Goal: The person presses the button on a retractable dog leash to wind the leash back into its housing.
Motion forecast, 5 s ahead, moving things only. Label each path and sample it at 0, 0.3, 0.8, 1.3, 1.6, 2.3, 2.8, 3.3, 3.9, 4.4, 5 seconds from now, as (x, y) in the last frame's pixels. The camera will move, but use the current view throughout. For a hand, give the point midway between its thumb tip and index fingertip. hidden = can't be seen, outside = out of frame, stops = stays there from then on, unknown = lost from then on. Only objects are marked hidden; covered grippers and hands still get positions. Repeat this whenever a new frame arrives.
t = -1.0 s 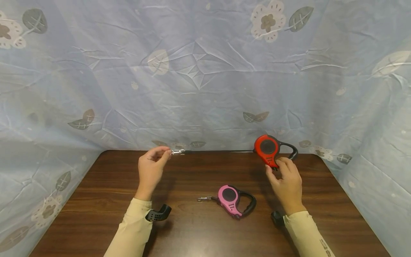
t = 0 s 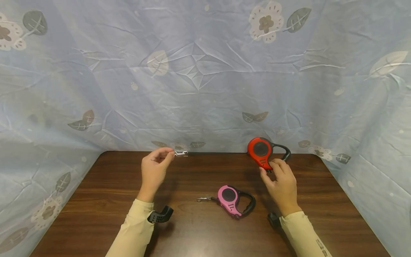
red retractable dog leash: (264, 152) (262, 153) (258, 154) (251, 157) (247, 158) (241, 161) (237, 162) (238, 163) (236, 160) (234, 163) (233, 167)
left hand: (173, 151) (175, 152) (179, 154) (183, 156) (187, 158) (195, 163) (200, 165) (202, 166) (209, 166) (209, 165) (207, 169)
right hand: (264, 166) (263, 167) (258, 168) (253, 171) (250, 172) (244, 175) (241, 176) (242, 176) (239, 173) stops

